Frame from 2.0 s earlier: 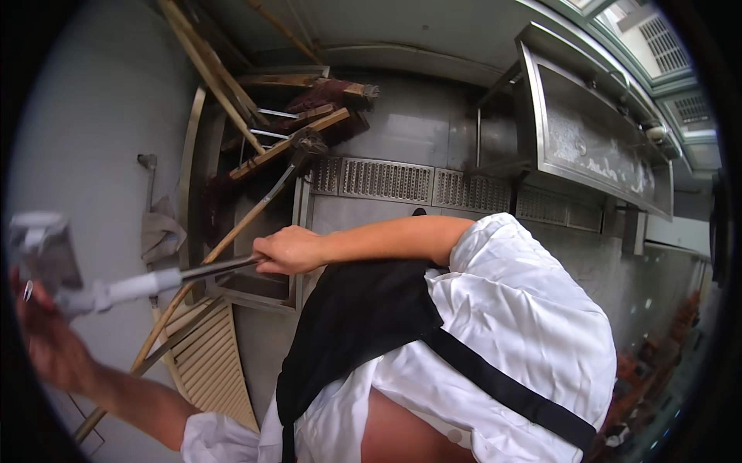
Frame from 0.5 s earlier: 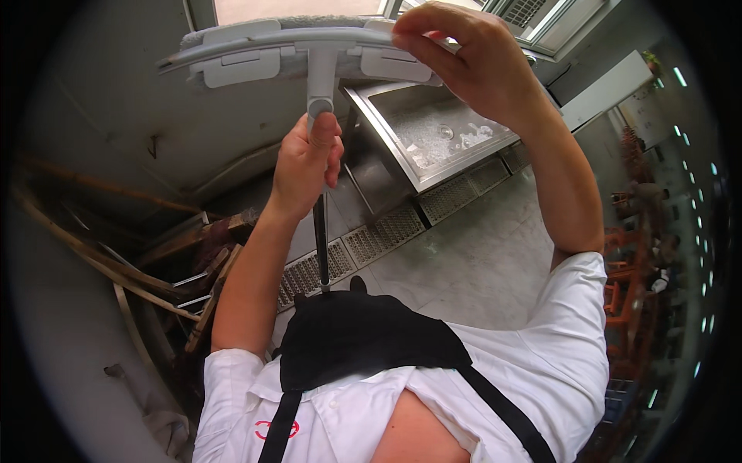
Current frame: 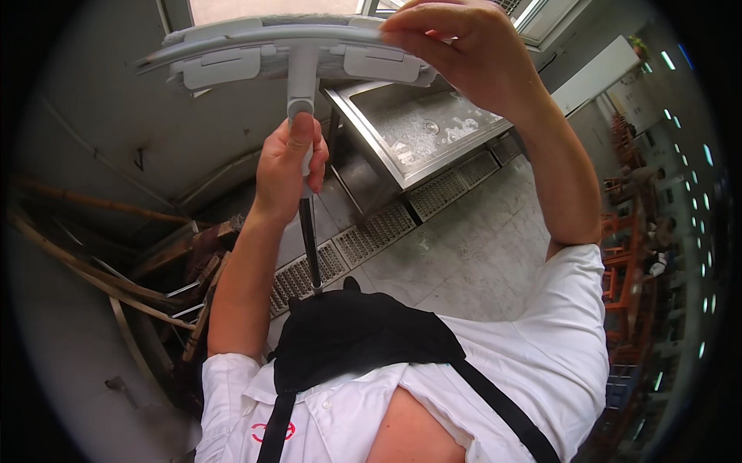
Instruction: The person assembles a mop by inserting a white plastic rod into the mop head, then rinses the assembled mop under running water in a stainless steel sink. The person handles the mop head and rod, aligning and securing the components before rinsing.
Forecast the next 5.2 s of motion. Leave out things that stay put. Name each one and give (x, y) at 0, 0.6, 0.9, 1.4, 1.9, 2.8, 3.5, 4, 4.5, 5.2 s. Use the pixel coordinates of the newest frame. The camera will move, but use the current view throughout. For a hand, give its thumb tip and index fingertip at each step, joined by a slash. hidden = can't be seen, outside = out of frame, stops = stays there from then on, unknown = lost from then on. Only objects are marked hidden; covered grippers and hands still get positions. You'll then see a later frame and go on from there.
white flat squeegee mop with metal handle: (304, 64) (282, 57) (274, 54) (266, 52) (296, 76) (277, 174) (286, 179) (288, 187) (285, 193) (282, 197)
left hand: (298, 112)/(315, 142) (275, 103)/(299, 135) (267, 103)/(293, 135) (262, 99)/(289, 128) (300, 122)/(309, 141) (296, 181)/(295, 171) (297, 184)/(295, 183) (295, 189)/(296, 183) (299, 190)/(294, 185) (307, 195)/(305, 188)
right hand: (396, 35)/(391, 33) (387, 18)/(383, 15) (380, 25)/(375, 12) (375, 12)/(372, 9) (400, 53)/(392, 47) (331, 169)/(323, 149) (349, 167)/(345, 161) (346, 173)/(340, 165) (320, 180)/(312, 180) (323, 180)/(316, 179)

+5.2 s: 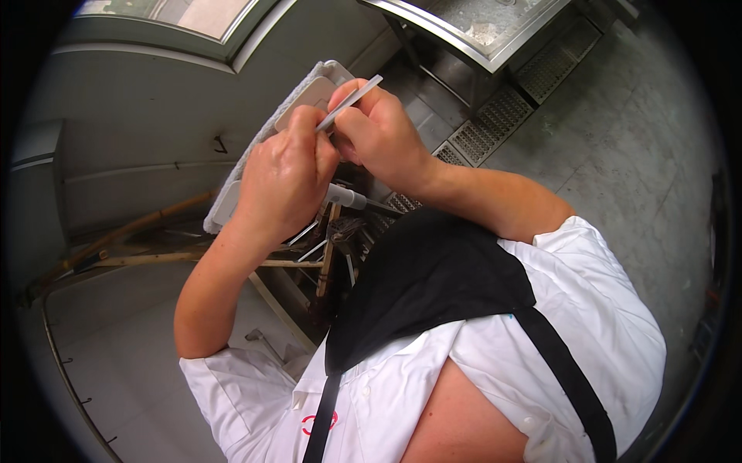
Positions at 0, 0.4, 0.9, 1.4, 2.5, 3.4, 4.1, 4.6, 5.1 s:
white flat squeegee mop with metal handle: (296, 150) (292, 146) (296, 146) (299, 144) (305, 142) (309, 139) stops
left hand: (322, 137)/(322, 127) (313, 135)/(307, 141) (316, 140)/(311, 137) (324, 140)/(309, 138) (329, 134)/(320, 130) (346, 125)/(332, 126) (355, 121)/(341, 125) (354, 121)/(341, 128) (363, 120)/(344, 129)
right hand: (337, 111)/(331, 112) (331, 112)/(328, 104) (330, 115)/(328, 108) (326, 122)/(322, 113) (345, 105)/(339, 107) (361, 105)/(347, 107) (369, 104)/(353, 109) (372, 104)/(356, 108) (374, 100)/(360, 105)

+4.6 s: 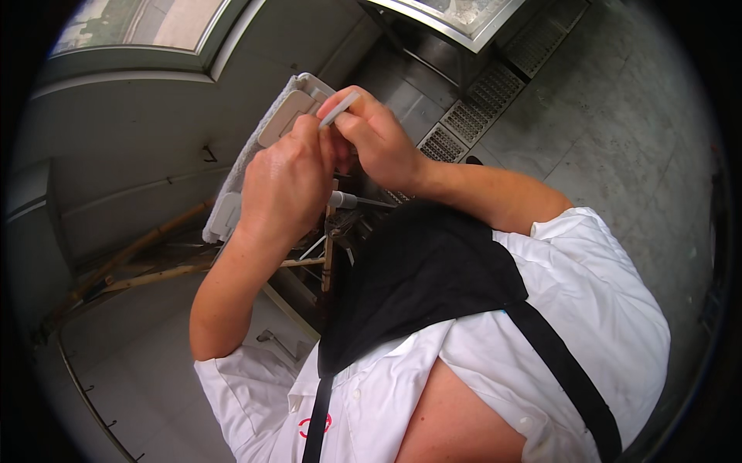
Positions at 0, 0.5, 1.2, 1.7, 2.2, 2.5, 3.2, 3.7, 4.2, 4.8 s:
white flat squeegee mop with metal handle: (284, 161) (284, 158) (284, 162) (289, 163) (292, 168) (285, 169) (284, 167) (286, 165) (288, 165) (300, 141)
left hand: (324, 134)/(311, 142) (333, 132)/(315, 142) (313, 128)/(319, 156) (323, 134)/(311, 164) (311, 121)/(320, 159) (291, 117)/(318, 131) (295, 140)/(313, 136) (302, 136)/(315, 134) (291, 142)/(306, 138) (267, 192)/(256, 183)
right hand: (340, 113)/(324, 119) (343, 108)/(329, 115) (344, 123)/(331, 117) (345, 125)/(336, 117) (349, 128)/(337, 114) (328, 115)/(321, 109) (319, 126)/(313, 121) (327, 126)/(319, 123) (331, 118)/(323, 113) (354, 85)/(342, 79)

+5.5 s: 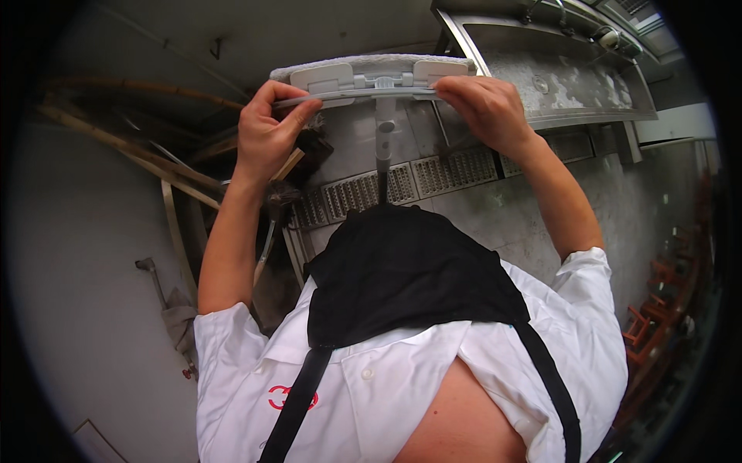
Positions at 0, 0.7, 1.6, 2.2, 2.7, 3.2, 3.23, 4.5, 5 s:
white flat squeegee mop with metal handle: (385, 95) (394, 101) (391, 102) (386, 103) (381, 105) (377, 96) (375, 95) (389, 108) (392, 111)
left hand: (316, 103)/(305, 100) (329, 111)/(316, 103) (340, 112)/(327, 107) (343, 113)/(330, 110) (342, 117)/(331, 113) (310, 115)/(309, 112) (306, 116)/(306, 111) (440, 92)/(416, 114) (442, 103)/(428, 116)
right hand: (445, 96)/(444, 86) (409, 104)/(411, 93) (397, 97)/(395, 91) (383, 100)/(385, 93) (364, 108)/(364, 103) (432, 95)/(430, 80) (443, 92)/(441, 79) (461, 101)/(451, 96) (468, 117)/(455, 102)

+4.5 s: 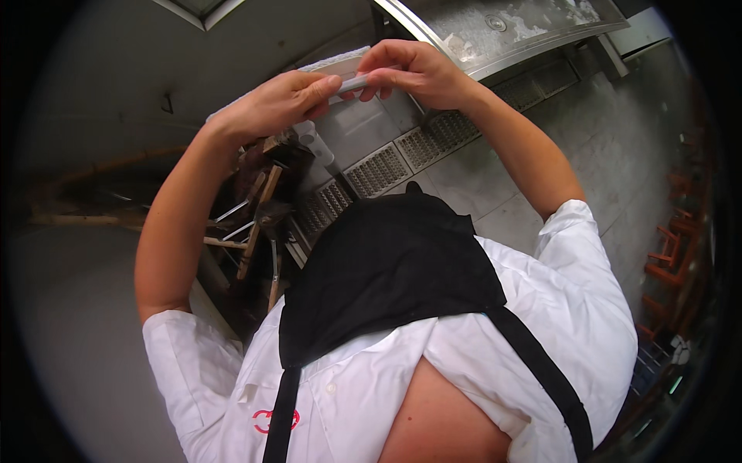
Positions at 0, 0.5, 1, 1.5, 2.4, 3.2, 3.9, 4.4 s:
white flat squeegee mop with metal handle: (299, 119) (300, 122) (302, 124) (301, 124) (306, 121) (325, 96) (373, 62) hidden
left hand: (340, 81)/(334, 111) (345, 93)/(347, 108) (338, 80)/(342, 111) (348, 89)/(348, 111) (347, 81)/(347, 109) (239, 111)/(245, 90) (370, 71)/(400, 91) unknown
right hand: (370, 79)/(360, 78) (386, 93)/(367, 82) (378, 86)/(360, 72) (360, 94)/(354, 89) (394, 83)/(377, 73) (404, 84)/(399, 76) (443, 80)/(475, 69) unknown

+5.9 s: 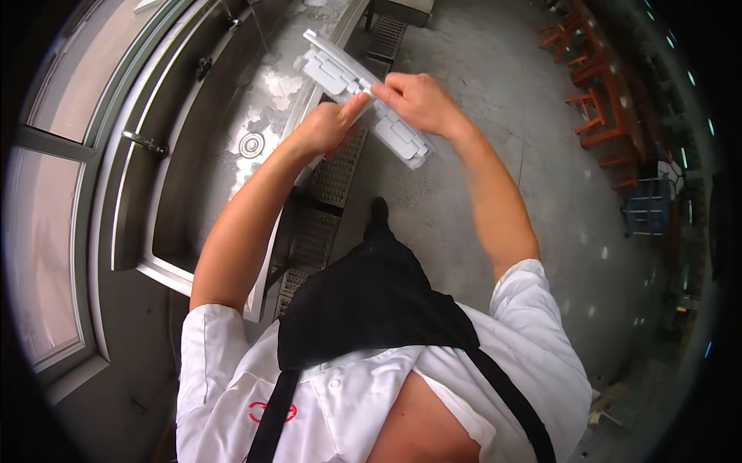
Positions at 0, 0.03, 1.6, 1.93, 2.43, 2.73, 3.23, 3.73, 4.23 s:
white flat squeegee mop with metal handle: (366, 102) (363, 95) (291, 35) (296, 37) (306, 38) (327, 35) (309, 2) (343, 1) (338, 8)
left hand: (360, 96)/(345, 137) (361, 90)/(345, 130) (290, 33)/(304, 47) (294, 36)/(313, 49) (306, 37)/(322, 50) (323, 34)/(340, 46) (310, 3)/(330, 15) (336, 4)/(362, 17) (335, 9)/(358, 21)
right hand: (375, 91)/(394, 103) (372, 85)/(389, 96) (280, 28)/(279, 34) (285, 31)/(282, 37) (281, 39)/(279, 43) (323, 26)/(322, 27) outside outside outside

